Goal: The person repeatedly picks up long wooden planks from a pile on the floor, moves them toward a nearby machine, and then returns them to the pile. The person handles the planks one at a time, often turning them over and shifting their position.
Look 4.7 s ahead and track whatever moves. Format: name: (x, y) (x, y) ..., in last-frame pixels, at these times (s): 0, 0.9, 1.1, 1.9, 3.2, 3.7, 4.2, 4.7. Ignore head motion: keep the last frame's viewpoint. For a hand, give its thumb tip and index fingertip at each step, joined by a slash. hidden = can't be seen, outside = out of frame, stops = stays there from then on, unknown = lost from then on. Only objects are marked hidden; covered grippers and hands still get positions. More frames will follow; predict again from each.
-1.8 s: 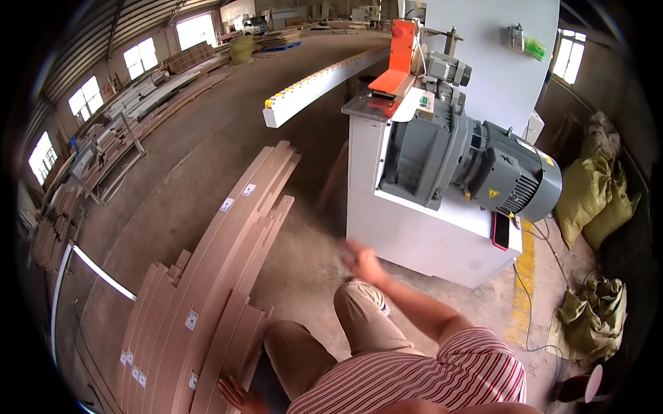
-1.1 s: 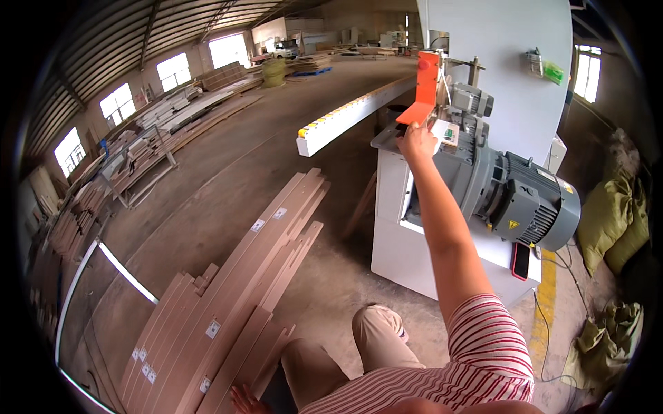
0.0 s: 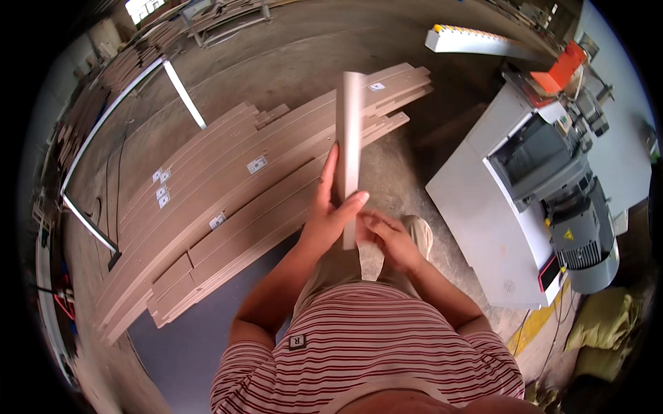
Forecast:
short wooden plank: (350, 150) (366, 178) (303, 193) (271, 202) (261, 205) (274, 197) hidden hidden
short wooden plank: hidden hidden hidden (534, 89) (519, 79) (441, 121) (274, 198) (275, 198)
left hand: (364, 196)/(335, 149) (350, 222)/(345, 180) (297, 224)/(280, 199) (267, 207)/(256, 197) (260, 211)/(253, 203) (275, 203)/(266, 194) (272, 193)/(263, 184) (283, 207)/(258, 187)
right hand: (371, 218)/(353, 211) (387, 201)/(376, 200) (394, 219)/(394, 212) (393, 230)/(395, 223) (522, 80)/(532, 89) (474, 150)/(454, 138) (342, 246)/(342, 224) (398, 240)/(402, 227)

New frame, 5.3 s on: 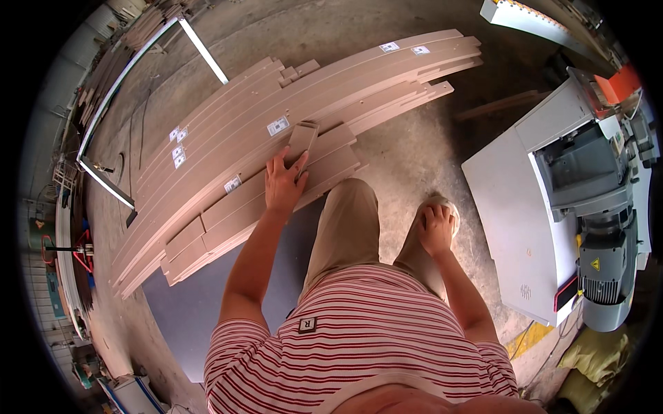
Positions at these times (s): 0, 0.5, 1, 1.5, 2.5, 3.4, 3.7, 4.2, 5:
short wooden plank: hidden hidden hidden (604, 98) (426, 93) (297, 166) (294, 164) (292, 159) (307, 146)
left hand: (303, 175)/(306, 153) (303, 176)/(308, 158) (300, 175)/(305, 159) (296, 176)/(302, 162) (304, 165)/(299, 149) (287, 171)/(280, 156) (298, 187)/(296, 163) (292, 188)/(288, 160) (303, 188)/(283, 160)
right hand: (421, 221)/(425, 210) (420, 222)/(423, 212) (418, 220)/(423, 212) (543, 154)/(543, 150) (481, 148)/(472, 132) (413, 217)/(419, 203) (412, 221)/(416, 211) (410, 224)/(414, 215) (420, 227)/(422, 222)

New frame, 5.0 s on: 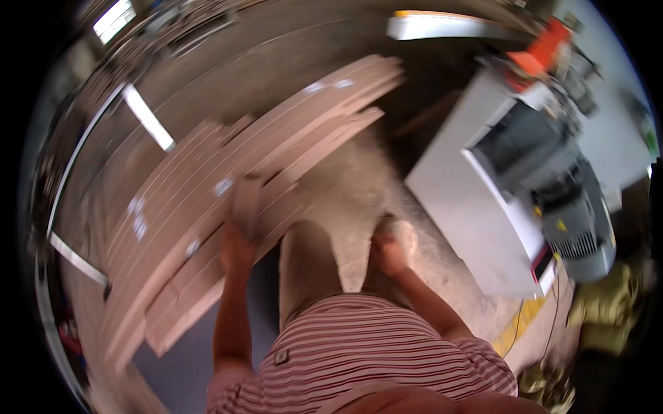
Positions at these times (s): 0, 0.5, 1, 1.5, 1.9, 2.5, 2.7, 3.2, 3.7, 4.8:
short wooden plank: (246, 207) (238, 220) (237, 221) (239, 217) hidden hidden hidden hidden hidden hidden
short wooden plank: hidden (505, 59) (502, 63) (472, 62) (241, 223) (238, 224) (245, 209) (244, 210) (228, 222) (226, 221)
left hand: (253, 246)/(228, 225) (245, 247)/(221, 225) (241, 252)/(219, 227) (255, 248)/(224, 225) (241, 222)/(244, 211) (250, 237)/(217, 215) (251, 243)/(223, 213) (243, 242)/(223, 216) (231, 253)/(210, 219) (226, 258)/(206, 215)
right hand: (372, 249)/(372, 244) (383, 213)/(384, 208) (503, 66)/(516, 66) (495, 92)/(504, 97) (291, 279)/(296, 261) (338, 264)/(339, 255) (340, 256)/(337, 250) (349, 255)/(346, 249) (354, 254)/(354, 249) (413, 177)/(413, 173)

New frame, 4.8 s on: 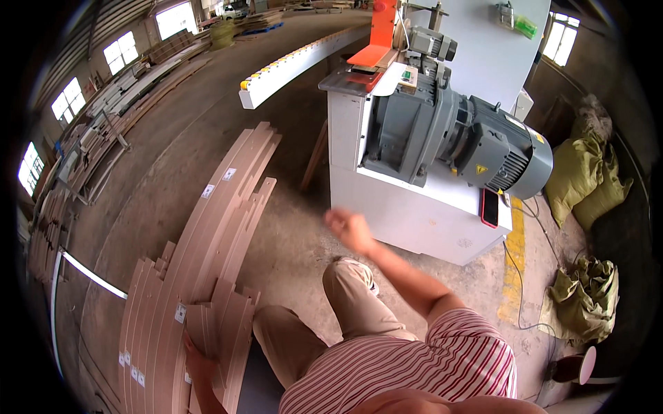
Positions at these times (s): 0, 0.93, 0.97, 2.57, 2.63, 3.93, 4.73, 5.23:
short wooden plank: (202, 330) (205, 331) (204, 333) (201, 350) (201, 350) (201, 350) (201, 334) (199, 338)
short wooden plank: (364, 68) (351, 93) (347, 107) (255, 283) (256, 282) (278, 312) (340, 61) (283, 120)
left hand: (218, 362)/(183, 332) (220, 359)/(186, 331) (221, 359)/(186, 332) (276, 310)/(228, 291) (277, 310)/(229, 290) (251, 309)/(291, 313) (208, 353)/(186, 341) (210, 352)/(187, 342)
right hand: (333, 221)/(331, 217) (385, 114)/(378, 109) (392, 126)/(369, 122) (274, 294)/(271, 298) (275, 295)/(273, 299) (261, 296)/(279, 240) (361, 64)/(371, 54) (328, 62)/(330, 53)

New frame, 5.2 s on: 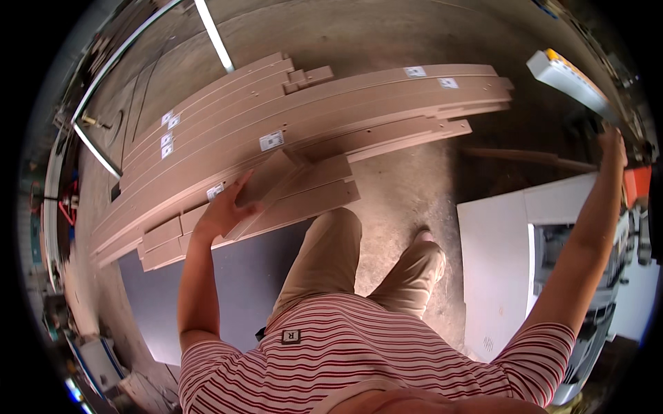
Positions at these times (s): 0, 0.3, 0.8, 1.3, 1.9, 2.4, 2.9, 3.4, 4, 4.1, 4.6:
short wooden plank: (263, 184) (260, 190) (224, 225) hidden hidden hidden hidden hidden hidden hidden hidden
short wooden plank: (571, 153) (502, 153) (289, 179) (265, 193) (270, 221) (227, 289) (174, 305) hidden hidden hidden hidden
left hand: (259, 207)/(246, 173) (260, 203)/(246, 184) (216, 193)/(256, 150) (260, 198)/(243, 162) (268, 228)/(269, 214) (231, 302)/(237, 284) (171, 303)/(174, 298) (168, 300)/(171, 309) (174, 289)/(170, 306) (175, 288)/(173, 303) (197, 313)/(194, 318)
right hand: (603, 128)/(609, 124) (610, 117)/(617, 120) (349, 130)/(329, 120) (291, 191)/(295, 199) (266, 215)/(276, 208) (245, 292)/(245, 268) (301, 249)/(304, 253) (307, 235)/(310, 239) (310, 233)/(313, 237) (313, 232)/(315, 236) (330, 232)/(331, 236)

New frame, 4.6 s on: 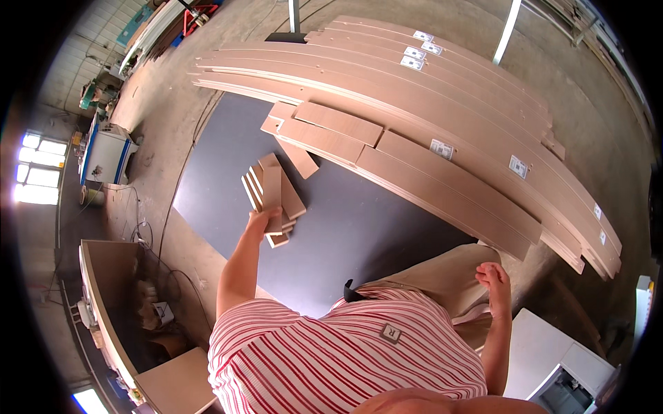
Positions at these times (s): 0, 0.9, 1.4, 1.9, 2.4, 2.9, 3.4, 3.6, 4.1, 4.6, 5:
short wooden plank: hidden (315, 196) (315, 196) (315, 196) (315, 196) (315, 196) (315, 196) (315, 196) (315, 196) (315, 196) (345, 194)
left hand: (280, 208)/(266, 205) (302, 236)/(284, 228) (279, 240)/(256, 228) (278, 221)/(274, 225) (293, 213)/(289, 215) (307, 212)/(307, 214) (340, 225)/(342, 219) (286, 199)/(256, 216) (328, 229)/(290, 212) (336, 245)/(339, 248) (335, 254)/(338, 255)
right hand: (489, 266)/(482, 267) (489, 288)/(483, 288) (486, 293)/(481, 293) (482, 294)/(478, 293) (479, 296)/(475, 295) (483, 286)/(481, 284) (374, 249)/(380, 231) (378, 245)/(386, 223) (360, 235)/(370, 218) (362, 230)/(367, 215) (365, 237)/(372, 220)

